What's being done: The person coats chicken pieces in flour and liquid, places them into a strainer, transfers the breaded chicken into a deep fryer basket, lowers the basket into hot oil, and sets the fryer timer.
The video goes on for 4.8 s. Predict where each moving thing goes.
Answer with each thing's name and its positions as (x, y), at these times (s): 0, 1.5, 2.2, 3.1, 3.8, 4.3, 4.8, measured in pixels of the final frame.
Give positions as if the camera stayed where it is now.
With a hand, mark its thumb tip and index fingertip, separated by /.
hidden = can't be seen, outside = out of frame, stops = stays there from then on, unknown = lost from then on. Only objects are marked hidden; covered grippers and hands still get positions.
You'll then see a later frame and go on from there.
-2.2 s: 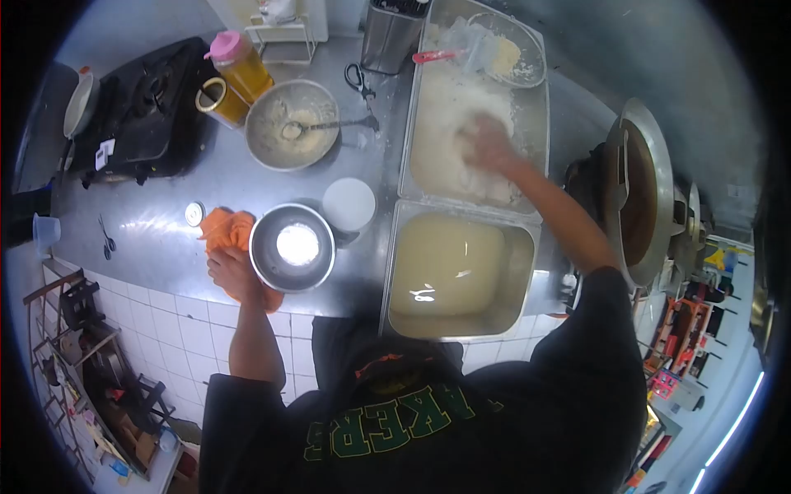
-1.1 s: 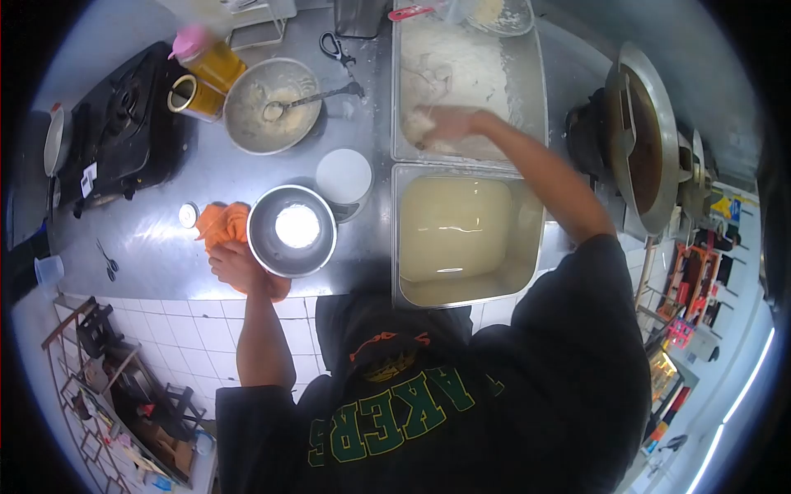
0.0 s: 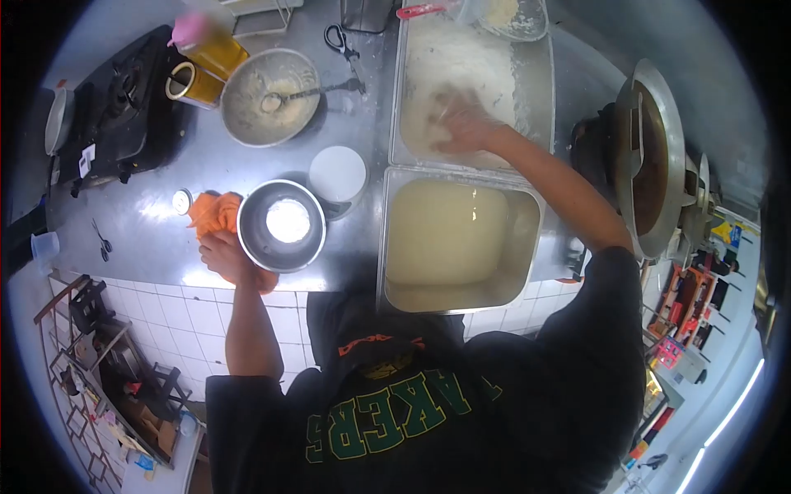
bunch of floured chicken pieces: hidden (448, 126) (428, 124) hidden hidden (451, 105) (424, 106)
right hand: (431, 145)/(430, 116) (437, 144)/(443, 111) (434, 101)/(423, 107) (422, 136)/(433, 120) (431, 138)/(436, 126) (456, 126)/(456, 108) (448, 85)/(443, 87)

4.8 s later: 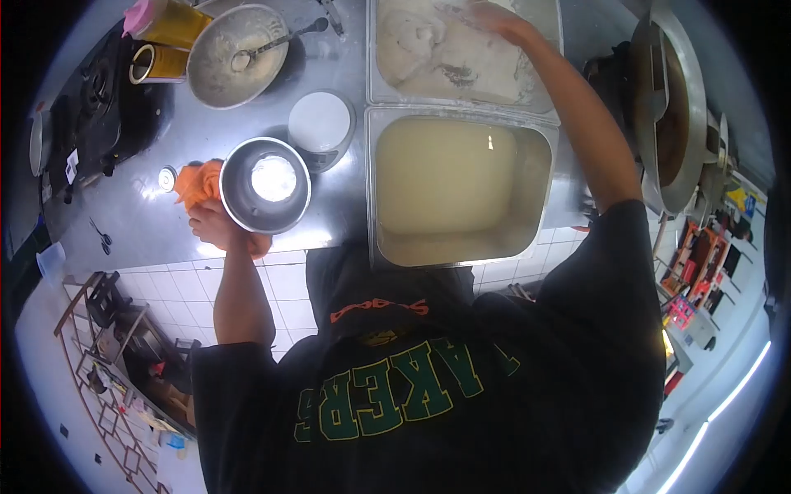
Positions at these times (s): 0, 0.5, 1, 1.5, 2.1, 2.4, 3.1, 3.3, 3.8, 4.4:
bunch of floured chicken pieces: (410, 40) (407, 66) (411, 70) (416, 75) (402, 58) (468, 59) (468, 59) (468, 59) (441, 60) (430, 61)
left hand: (205, 201)/(203, 212) (203, 199)/(200, 210) (203, 200)/(200, 210) (202, 202)/(198, 208) (204, 201)/(202, 210) (203, 200)/(202, 210) (205, 201)/(201, 210) (198, 194)/(188, 201) (521, 81)/(506, 66) (178, 194)/(182, 193)
right hand: (434, 15)/(431, 18) (397, 79)/(399, 63) (431, 73)/(435, 42) (424, 78)/(425, 56) (400, 83)/(409, 46) (429, 45)/(423, 26) (491, 11)/(480, 9) outside/(487, 1) outside (424, 66)/(418, 52)

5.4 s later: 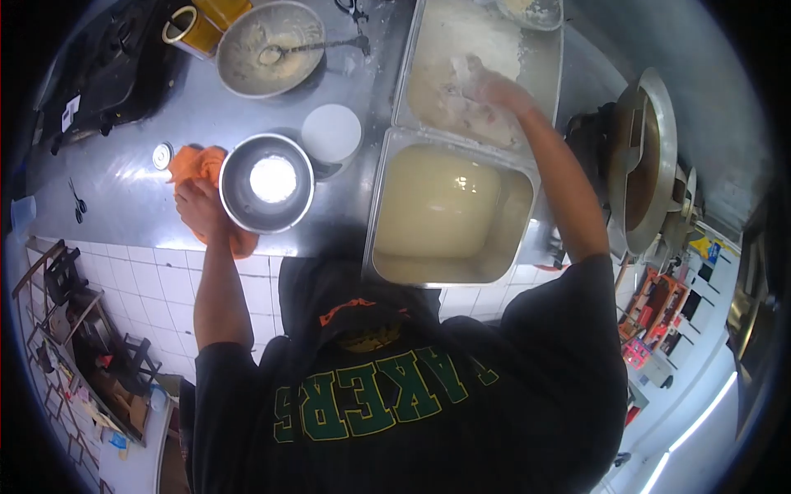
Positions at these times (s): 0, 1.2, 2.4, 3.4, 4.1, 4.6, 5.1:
bunch of floured chicken pieces: (465, 93) (441, 85) (446, 78) (446, 78) (446, 78) (446, 78) (463, 60)
right hand: (446, 92)/(460, 67) (458, 89)/(452, 56) (541, 24)/(543, 26) (511, 57)/(518, 46) (453, 70)/(464, 66) (467, 36)/(471, 37) (456, 61)/(458, 65)

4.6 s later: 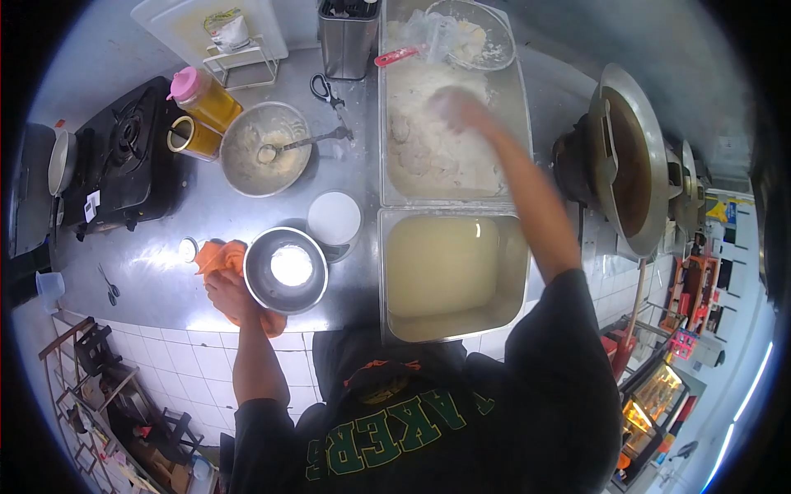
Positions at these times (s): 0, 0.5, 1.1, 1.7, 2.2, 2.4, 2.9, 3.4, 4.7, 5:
bunch of floured chicken pieces: (420, 151) (433, 126) (419, 155) (452, 141) (476, 44) stops
right hand: (431, 102)/(436, 100) (428, 127)/(432, 129) (430, 149)/(431, 130) (451, 145)/(446, 127) (455, 124)/(456, 110) (435, 168)/(437, 156) (458, 136)/(461, 119) (403, 176)/(395, 162) (481, 41)/(474, 32) (478, 44)/(473, 40)

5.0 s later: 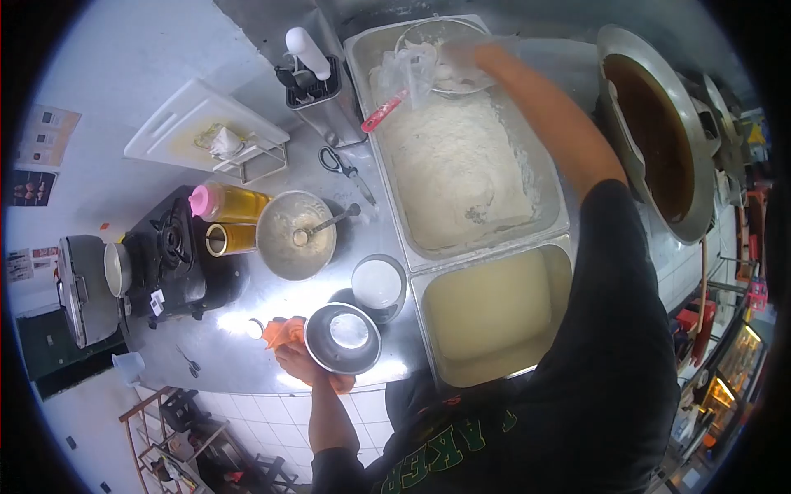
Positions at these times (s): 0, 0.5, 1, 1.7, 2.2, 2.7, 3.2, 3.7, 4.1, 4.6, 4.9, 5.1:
wire strainer with red handle: (442, 58) (442, 58) (442, 58) (447, 58) (443, 62) (445, 60) (454, 78) stops
clear plastic scoop: (410, 73) (410, 73) (410, 73) (360, 41) (387, 79) stops
curved chicken strip: hidden hidden hidden hidden hidden hidden (519, 121) (475, 298) (480, 304) (514, 305) (509, 301) (512, 298)
short chicken strip: hidden hidden hidden hidden hidden hidden (525, 104) (481, 293) (505, 289) (532, 302) stops
left hand: (288, 341)/(287, 350) (288, 340)/(288, 348) (271, 323)/(266, 319) (394, 62)/(356, 54) (410, 125)/(386, 93) (422, 130)/(380, 96) (272, 300)/(247, 281) (300, 360)/(289, 355) (293, 353)/(282, 350) stops
right hand: (457, 68)/(451, 64) (456, 59)/(451, 57) (466, 65)/(465, 63) (456, 35)/(456, 36) (415, 36)/(416, 33) (424, 34)/(428, 30) (507, 149)/(515, 148) (470, 312)/(478, 306) (488, 325)/(492, 321) (523, 326)/(529, 331) (518, 320)/(517, 316) (526, 318)/(525, 312)

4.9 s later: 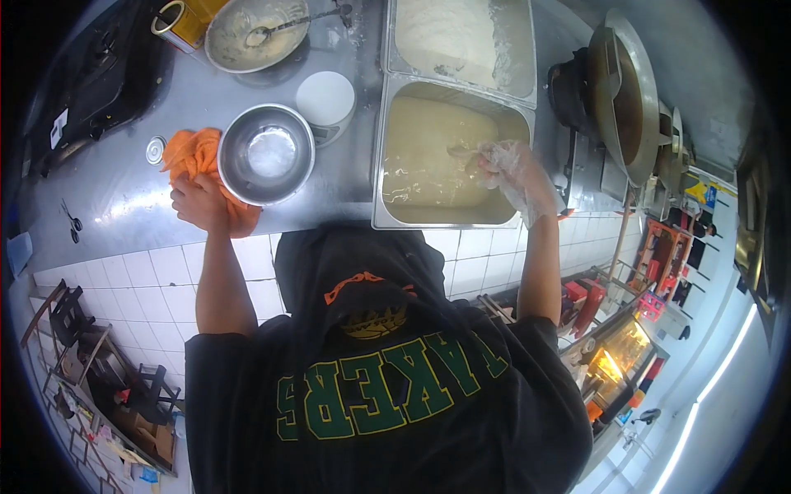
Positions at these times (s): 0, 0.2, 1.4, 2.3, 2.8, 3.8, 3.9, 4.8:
curved chicken strip: (465, 153) (462, 157) (412, 40) stops
short chicken strip: (475, 164) (476, 171) (453, 12) stops
left hand: (196, 177)/(183, 175) (197, 177)/(184, 175) (196, 174)/(185, 175) (458, 47)/(440, 17) (358, 34)/(354, 24) (190, 157)/(190, 170) stops
right hand: (490, 154)/(484, 157) (489, 164)/(483, 163) (488, 8)/(488, 5) outside outside outside outside outside

